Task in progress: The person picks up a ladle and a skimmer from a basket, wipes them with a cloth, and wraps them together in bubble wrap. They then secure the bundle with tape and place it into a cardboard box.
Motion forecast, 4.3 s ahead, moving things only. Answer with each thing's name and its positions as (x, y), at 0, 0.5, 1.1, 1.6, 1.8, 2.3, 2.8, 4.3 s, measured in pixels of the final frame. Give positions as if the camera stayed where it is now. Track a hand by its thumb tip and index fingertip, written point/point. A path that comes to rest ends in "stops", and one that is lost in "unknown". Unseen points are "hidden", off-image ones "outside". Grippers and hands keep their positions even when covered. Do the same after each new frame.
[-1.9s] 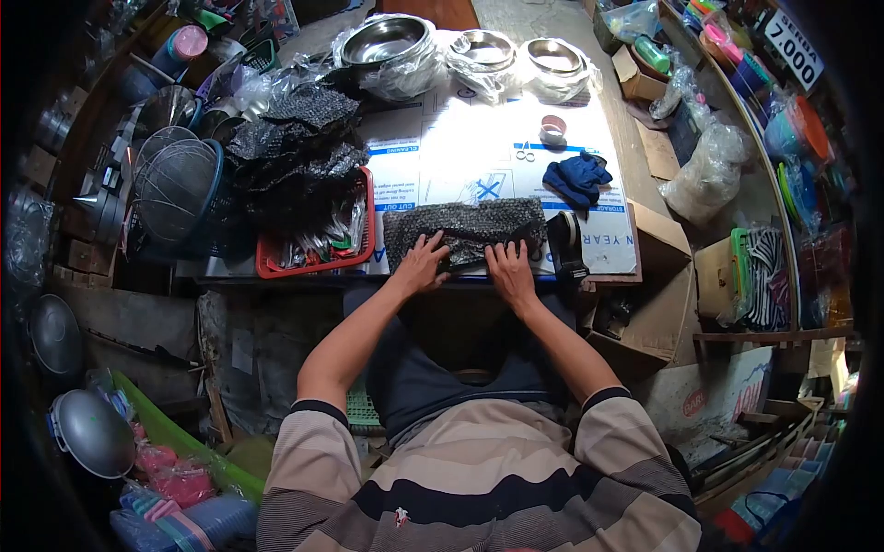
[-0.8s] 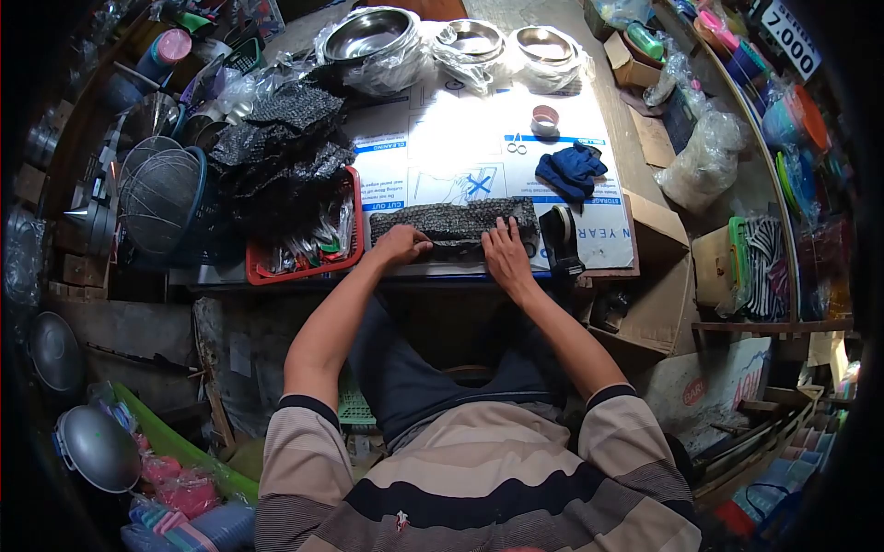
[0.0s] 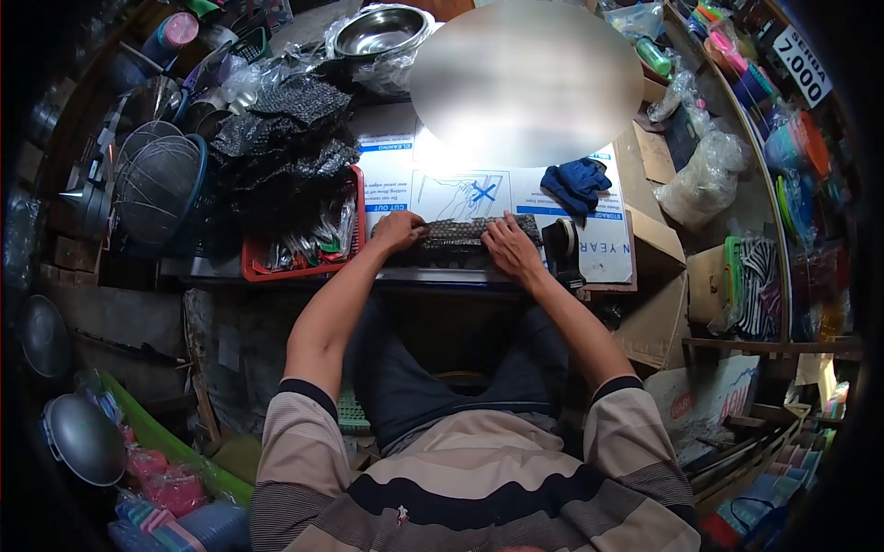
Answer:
black bubble-wrapped utensil bundle: (457, 235) (451, 240) (447, 241) (451, 246) (451, 250) (455, 271) stops
left hand: (426, 231)/(421, 230) (412, 230)/(417, 227) (415, 247)/(422, 242) (426, 252)/(431, 241) (425, 253)/(431, 241) (439, 278)/(442, 262) (431, 268)/(440, 258) (426, 271)/(432, 261)
right hand: (490, 244)/(490, 237) (478, 260)/(484, 247) (473, 245)/(479, 217) (481, 250)/(479, 247) (481, 256)/(480, 254) (482, 268)/(480, 261) (452, 288)/(446, 279) (452, 265)/(448, 259)

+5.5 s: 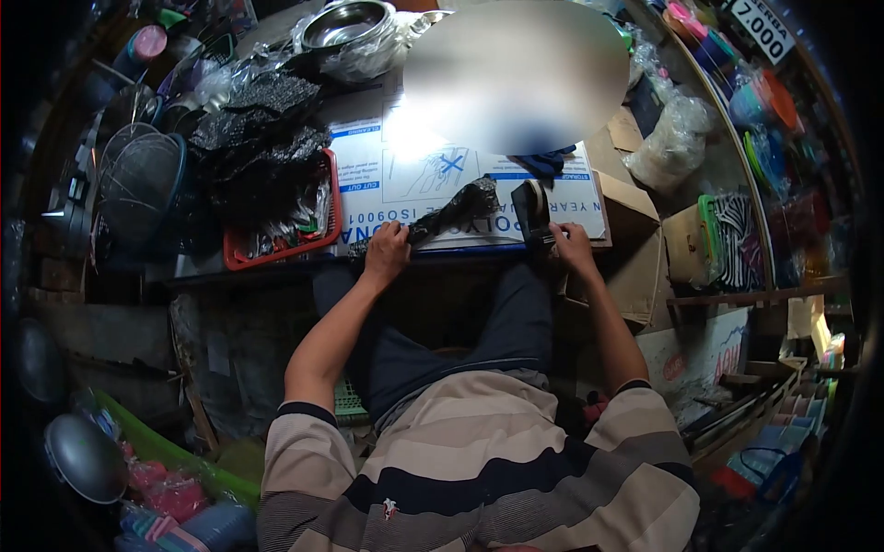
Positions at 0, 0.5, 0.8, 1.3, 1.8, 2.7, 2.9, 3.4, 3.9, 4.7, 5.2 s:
black bubble-wrapped utensil bundle: (431, 224) (430, 225) (433, 223) (435, 223) (424, 229) (409, 235) (411, 234) (410, 235) (415, 228) (443, 241) (484, 229)
left hand: (405, 240)/(407, 232) (407, 238)/(408, 230) (408, 237)/(408, 230) (409, 239)/(408, 230) (407, 238)/(406, 235) (395, 246)/(398, 238) (394, 251)/(396, 245) (395, 250)/(397, 241) (400, 246)/(399, 239) (405, 255)/(406, 242) (447, 253)/(452, 223)
right hand: (550, 225)/(555, 228) (554, 227)/(554, 241) (554, 239)/(550, 250) (556, 249)/(549, 254) (536, 245)/(537, 246) (407, 226)/(418, 233) (416, 236)/(426, 229) (407, 230)/(422, 240) (408, 233)/(424, 238) (498, 252)/(513, 218) (497, 259)/(505, 233)

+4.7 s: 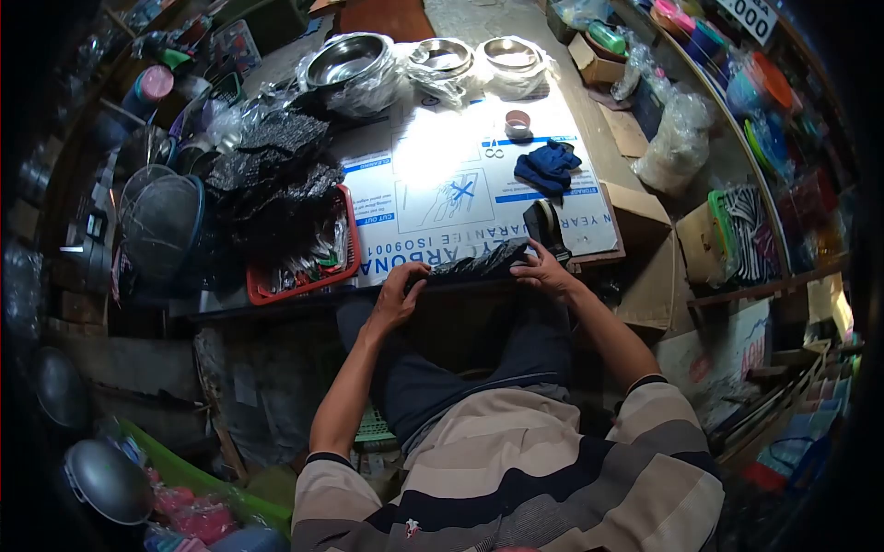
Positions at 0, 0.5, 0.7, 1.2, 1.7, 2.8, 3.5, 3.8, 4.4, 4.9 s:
black bubble-wrapped utensil bundle: (459, 268) (497, 254) (489, 245) (480, 257) (463, 249) (426, 223) stops
left hand: (423, 284)/(423, 271) (462, 279)/(465, 250) (486, 290)/(482, 252) (467, 296)/(471, 297) (459, 303)/(459, 300) (447, 288)/(444, 276) (449, 289)/(446, 279) stops
right hand: (512, 273)/(525, 239) (511, 281)/(517, 255) (503, 285)/(501, 263) (495, 306)/(489, 294) (477, 301)/(482, 297) (454, 281)/(454, 274) (479, 273)/(478, 258) (563, 245)/(567, 251) (572, 258)/(570, 267) (565, 274)/(561, 281)

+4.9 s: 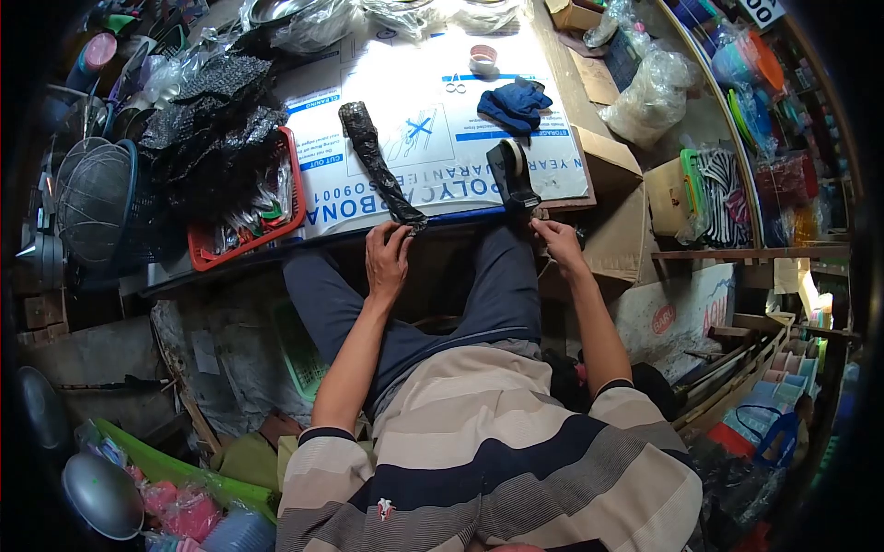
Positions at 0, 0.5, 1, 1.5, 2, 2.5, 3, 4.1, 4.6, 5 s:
black bubble-wrapped utensil bundle: (376, 167) (372, 171) (371, 169) (365, 172) (358, 178) (356, 182) (357, 183) (399, 231) (447, 195) (433, 213)
left hand: (410, 240)/(408, 227) (407, 238)/(404, 227) (408, 243)/(403, 230) (410, 243)/(404, 231) (406, 242)/(404, 231) (404, 240)/(399, 234) (399, 237)/(395, 227) (301, 266)/(315, 287) (420, 234)/(421, 205) (423, 254)/(422, 250)
right hand: (533, 221)/(529, 228) (484, 224)/(486, 232) (412, 222)/(419, 228) (413, 221)/(422, 225) (410, 227)/(423, 233) (414, 232)/(423, 240) (416, 233)/(424, 234) (446, 194)/(426, 181) (463, 233)/(466, 217) (461, 273)/(445, 254)

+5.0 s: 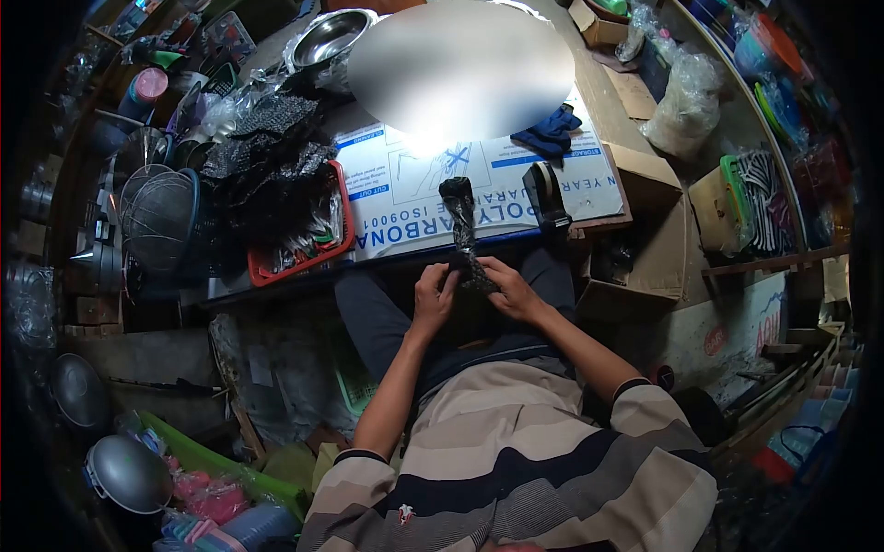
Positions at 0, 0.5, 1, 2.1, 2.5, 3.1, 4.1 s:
black bubble-wrapped utensil bundle: (464, 235) (465, 229) (464, 225) (463, 218) (456, 197) (453, 185) (453, 188)
left hand: (455, 272)/(455, 269) (469, 272)/(465, 267) (460, 259)/(463, 264) (463, 270)/(461, 259) (453, 239)/(453, 238) (457, 234)/(454, 225) (465, 231)/(456, 230)
right hand: (491, 290)/(475, 272) (473, 260)/(481, 256) (479, 257)/(477, 258) (472, 276)/(470, 262) (464, 245)/(465, 236) (462, 231)/(462, 225) (558, 207)/(560, 218)

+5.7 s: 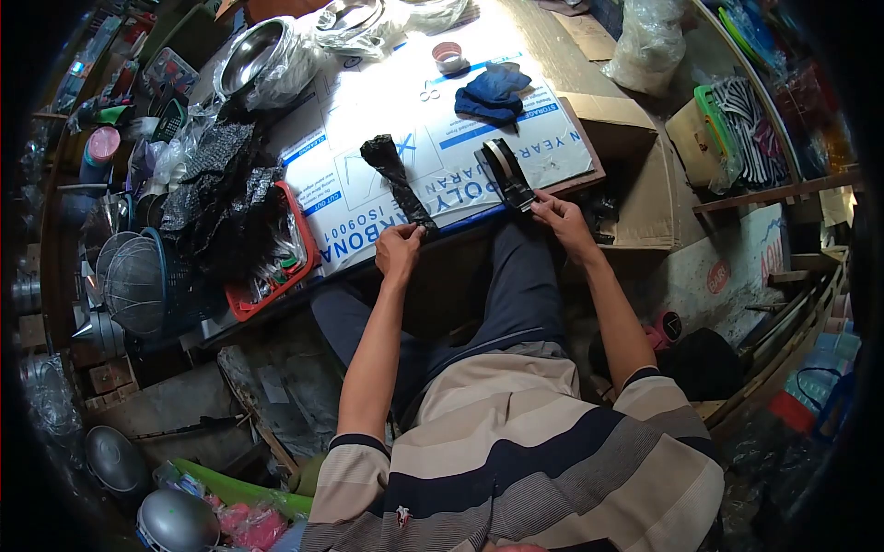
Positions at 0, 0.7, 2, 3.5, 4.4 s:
left hand: (420, 228)/(413, 226) (421, 228)/(413, 226) (420, 230)/(404, 229) (413, 233)/(395, 215) (412, 230)/(407, 220)
right hand: (534, 206)/(533, 215) (531, 216)/(536, 222) (491, 238)/(493, 240) (413, 214)/(423, 228) (422, 232)/(432, 245)

